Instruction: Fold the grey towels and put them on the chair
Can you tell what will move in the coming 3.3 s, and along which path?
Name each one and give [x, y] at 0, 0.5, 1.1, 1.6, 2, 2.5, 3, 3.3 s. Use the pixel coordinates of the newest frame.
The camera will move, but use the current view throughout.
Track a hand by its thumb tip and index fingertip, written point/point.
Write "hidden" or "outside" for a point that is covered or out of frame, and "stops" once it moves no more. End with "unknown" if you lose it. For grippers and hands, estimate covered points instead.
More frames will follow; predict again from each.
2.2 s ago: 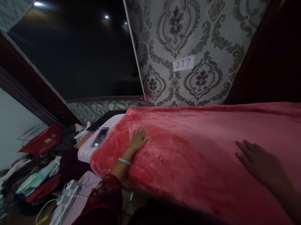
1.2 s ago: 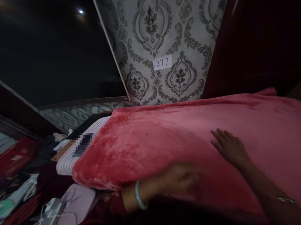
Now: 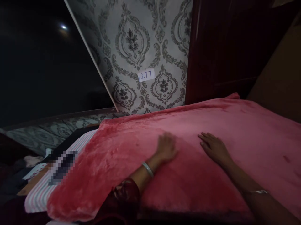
left hand: [179, 150]/[175, 138] [175, 145]/[176, 135] [122, 130]/[120, 127] [179, 146]/[178, 135] unknown
right hand: [201, 141]/[197, 136] [202, 142]/[199, 137] [203, 144]/[200, 138] [203, 143]/[200, 138] [202, 141]/[198, 136] [188, 138]/[183, 131] [195, 121]/[195, 116] [291, 136]/[300, 139]

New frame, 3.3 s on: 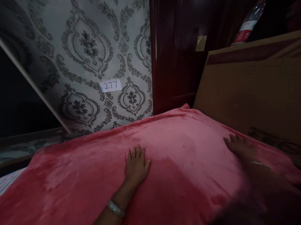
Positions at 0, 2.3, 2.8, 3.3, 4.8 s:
left hand: [148, 159]/[144, 149] [31, 203]/[19, 202] [34, 201]/[18, 203] [30, 196]/[13, 200] unknown

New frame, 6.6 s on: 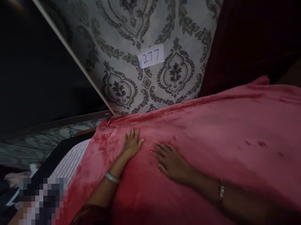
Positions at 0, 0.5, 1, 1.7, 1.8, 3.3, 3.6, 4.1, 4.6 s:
pink fleece blanket: [198, 150] [198, 150] [198, 150] [198, 150] [198, 150] [198, 150] [218, 142] [217, 143] [223, 162]
left hand: [141, 137]/[137, 129] [141, 137]/[138, 129] [144, 134]/[141, 128] [176, 138]/[171, 130] [176, 138]/[171, 130] [172, 140]/[165, 132] [173, 140]/[167, 133] [173, 140]/[169, 134] [188, 146]/[180, 140]
right hand: [158, 164]/[151, 152] [169, 153]/[166, 141] [225, 135]/[220, 127] [234, 131]/[227, 122] [235, 131]/[229, 122] outside outside outside outside

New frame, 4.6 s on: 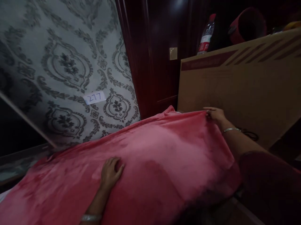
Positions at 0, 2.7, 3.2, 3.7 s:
pink fleece blanket: [139, 169] hidden [135, 176] [135, 172]

